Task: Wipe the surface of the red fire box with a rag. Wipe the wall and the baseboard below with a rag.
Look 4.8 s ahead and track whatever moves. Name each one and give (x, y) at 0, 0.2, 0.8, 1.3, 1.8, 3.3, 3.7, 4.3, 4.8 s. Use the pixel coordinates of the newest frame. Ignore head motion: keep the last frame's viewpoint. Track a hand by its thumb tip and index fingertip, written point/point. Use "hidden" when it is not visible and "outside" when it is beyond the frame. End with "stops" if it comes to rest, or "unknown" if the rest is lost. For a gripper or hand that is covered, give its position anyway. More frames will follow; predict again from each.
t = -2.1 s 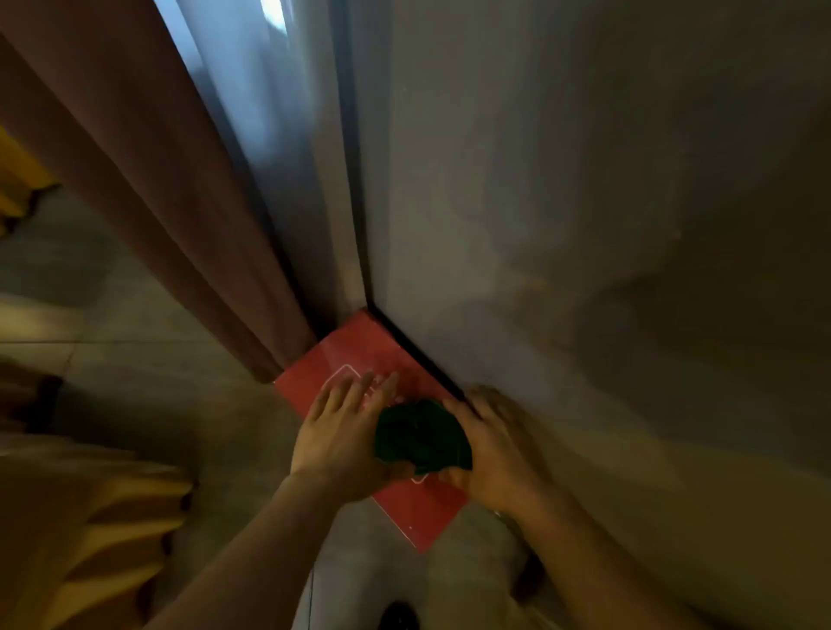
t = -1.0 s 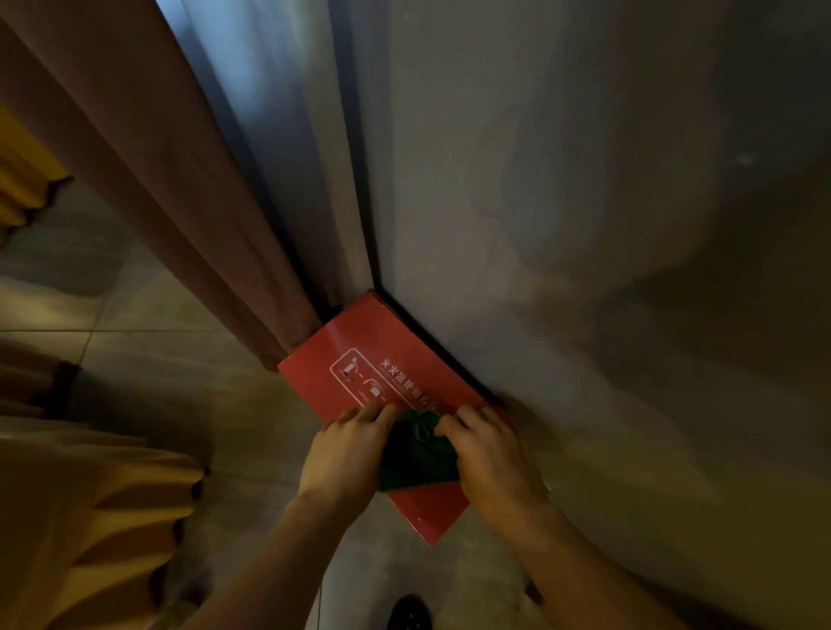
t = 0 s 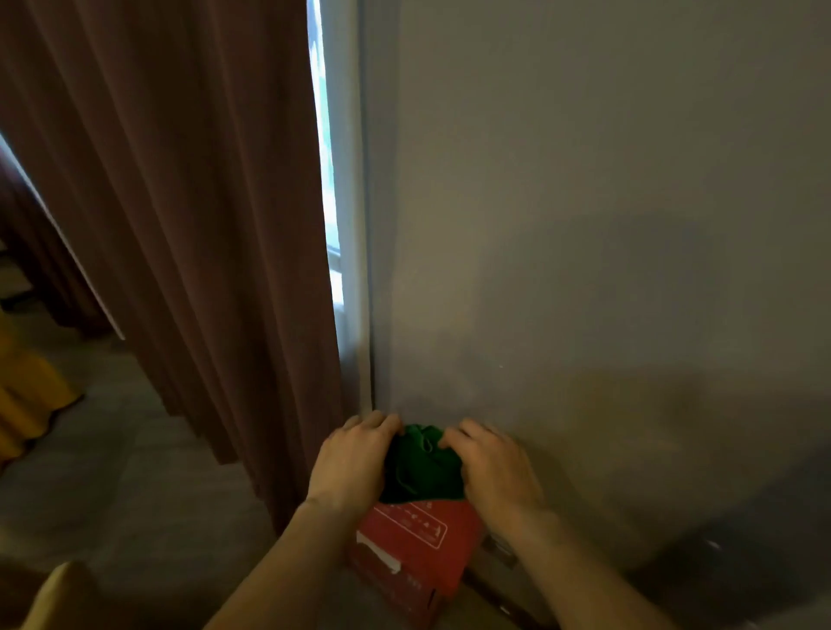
green rag: (422, 464) (421, 468) (523, 506) outside hidden outside outside outside outside
left hand: (386, 455)/(402, 427) (379, 445)/(398, 416) (454, 455)/(492, 427) outside unknown
right hand: (469, 463)/(440, 443) (483, 461)/(448, 435) (614, 509)/(564, 455) outside unknown

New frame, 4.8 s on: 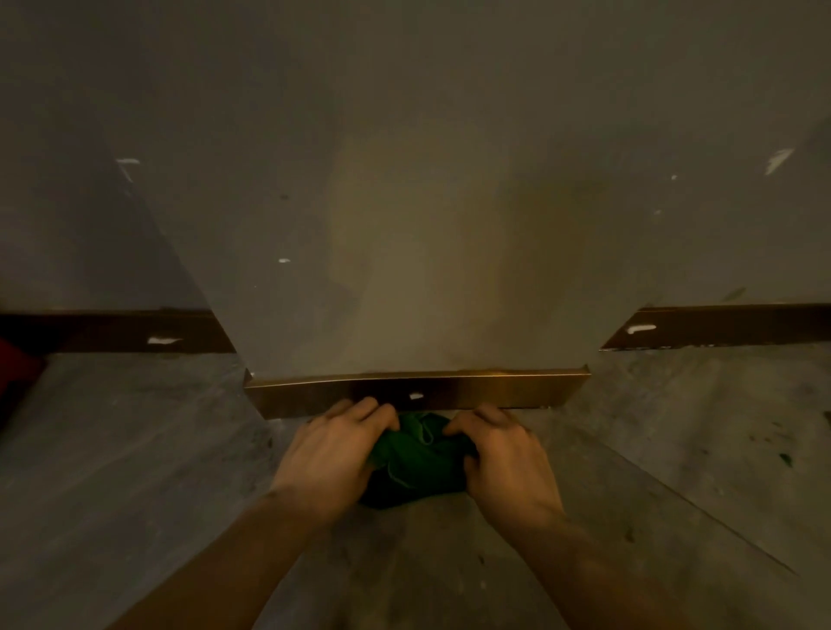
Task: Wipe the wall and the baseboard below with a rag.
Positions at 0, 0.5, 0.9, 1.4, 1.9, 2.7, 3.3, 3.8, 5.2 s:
green rag: (418, 459) (416, 461) (420, 444) (426, 467) (418, 469) (388, 425) (398, 405) (430, 407) (477, 469)
left hand: (379, 457)/(402, 427) (393, 475)/(405, 445) (430, 462)/(417, 429) (399, 494)/(376, 421) (408, 520)/(371, 417) (406, 514)/(370, 423) (413, 513)/(380, 423) (404, 518)/(376, 428) (412, 513)/(390, 422)
right hand: (469, 454)/(443, 427) (436, 467)/(428, 424) (395, 489)/(414, 418) (432, 474)/(418, 403) (407, 505)/(394, 427) (417, 481)/(380, 431) (408, 429)/(390, 410) (450, 430)/(434, 414) (484, 490)/(466, 431)

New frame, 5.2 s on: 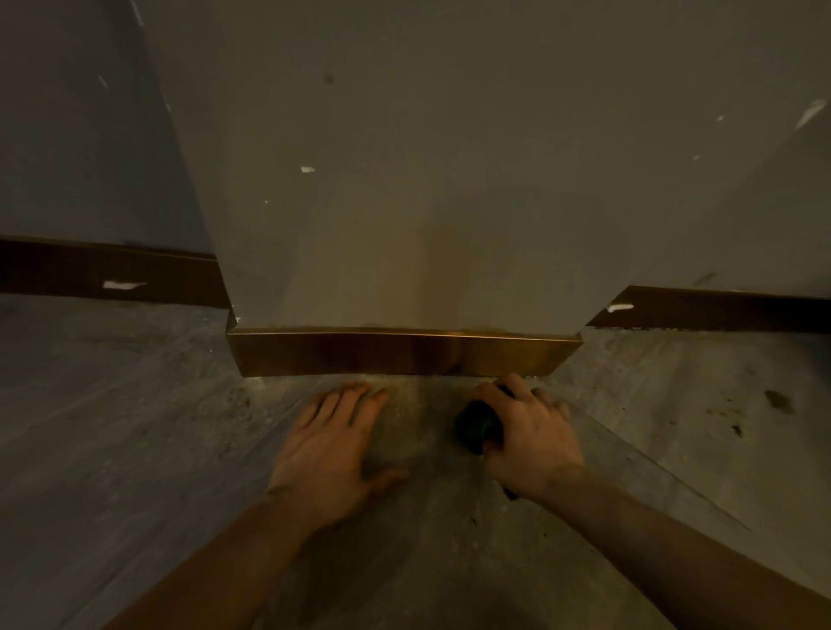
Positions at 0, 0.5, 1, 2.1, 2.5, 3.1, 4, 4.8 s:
green rag: (476, 427) (432, 431) (406, 419) (655, 362) (663, 353) (652, 352) (627, 322) (612, 315)
left hand: (410, 471)/(384, 380) (434, 468)/(434, 377) (382, 425)/(400, 385) (627, 366)/(636, 321) (640, 366)/(654, 328) (647, 366)/(649, 333) (649, 393)/(584, 340) (653, 393)/(602, 347)
right hand: (483, 449)/(466, 390) (427, 452)/(430, 396) (410, 445)/(411, 399) (670, 377)/(661, 331) (672, 368)/(671, 339) (662, 371)/(649, 341) (647, 349)/(640, 327) (621, 326)/(606, 324)

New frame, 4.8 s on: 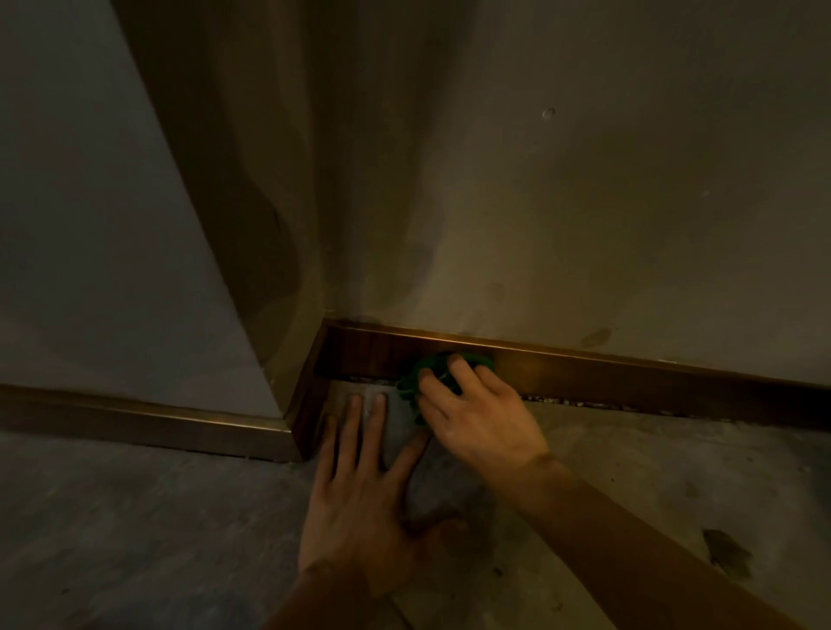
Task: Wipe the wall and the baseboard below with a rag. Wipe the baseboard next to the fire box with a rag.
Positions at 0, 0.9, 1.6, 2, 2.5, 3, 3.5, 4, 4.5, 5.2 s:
green rag: (439, 378) (477, 383) (515, 398) (543, 403) (570, 437) (511, 516) (450, 543) (331, 520) outside hidden
left hand: (465, 520)/(426, 424) (464, 520)/(428, 417) (464, 522)/(429, 417) (461, 514)/(428, 416) (463, 518)/(428, 411) (479, 585)/(453, 430) (399, 544)/(422, 493) (290, 522)/(296, 470) outside unknown
right hand: (443, 399)/(433, 389) (506, 428)/(485, 400) (555, 453)/(534, 409) (577, 452)/(566, 412) (596, 469)/(593, 432) (520, 527)/(523, 477) (467, 582)/(456, 530) (369, 547)/(336, 475) (29, 530)/outside unknown

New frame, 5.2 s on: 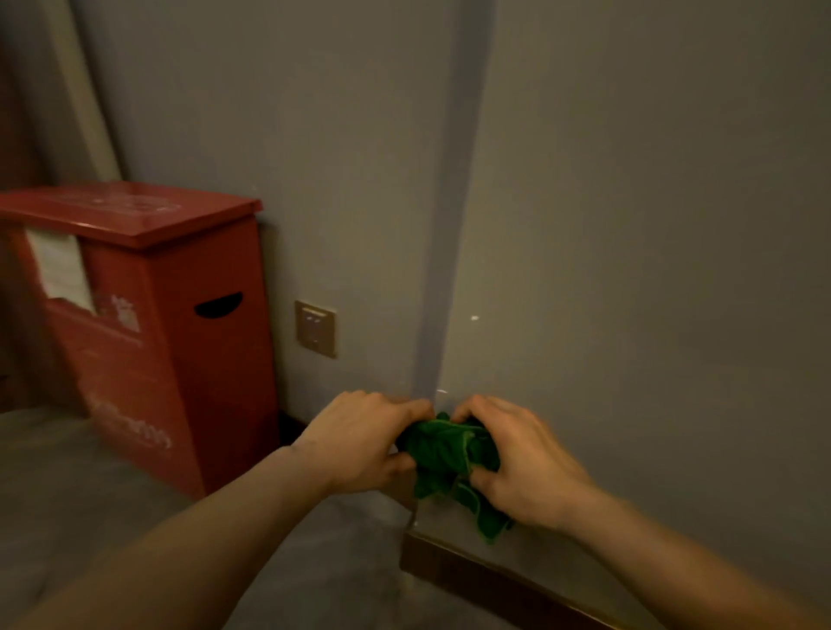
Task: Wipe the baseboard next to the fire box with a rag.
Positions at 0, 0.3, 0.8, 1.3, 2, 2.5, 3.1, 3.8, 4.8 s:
green rag: (451, 460) (335, 470) (321, 497) (321, 490) (319, 458) (323, 465) (348, 474) (374, 484) (342, 552)
left hand: (421, 457)/(425, 428) (317, 470)/(323, 448) (309, 509)/(311, 484) (327, 530)/(304, 476) (337, 542)/(320, 495) (336, 544)/(318, 493) (335, 543)/(319, 496) (335, 544)/(318, 496) (322, 583)/(317, 506)
right hand: (468, 471)/(456, 430) (355, 479)/(339, 448) (330, 510)/(325, 481) (339, 507)/(330, 479) (323, 470)/(323, 471) (331, 481)/(335, 479) (365, 499)/(359, 487) (377, 505)/(376, 497) (351, 561)/(347, 527)

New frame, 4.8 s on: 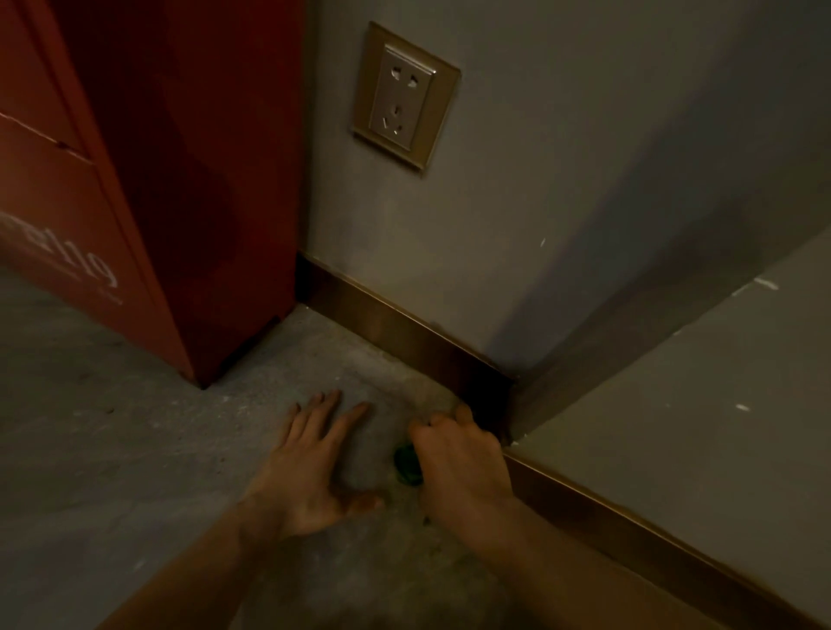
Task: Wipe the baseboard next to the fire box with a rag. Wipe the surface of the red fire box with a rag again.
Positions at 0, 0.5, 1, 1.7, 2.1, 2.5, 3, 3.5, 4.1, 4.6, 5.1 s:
green rag: (409, 465) (416, 507) (386, 550) outside hidden hidden hidden hidden hidden hidden hidden
left hand: (383, 501)/(365, 395) (409, 567)/(410, 431) (343, 552)/(351, 529) outside unknown
right hand: (424, 478)/(414, 432) (425, 520)/(408, 470) (416, 577)/(401, 533) outside unknown

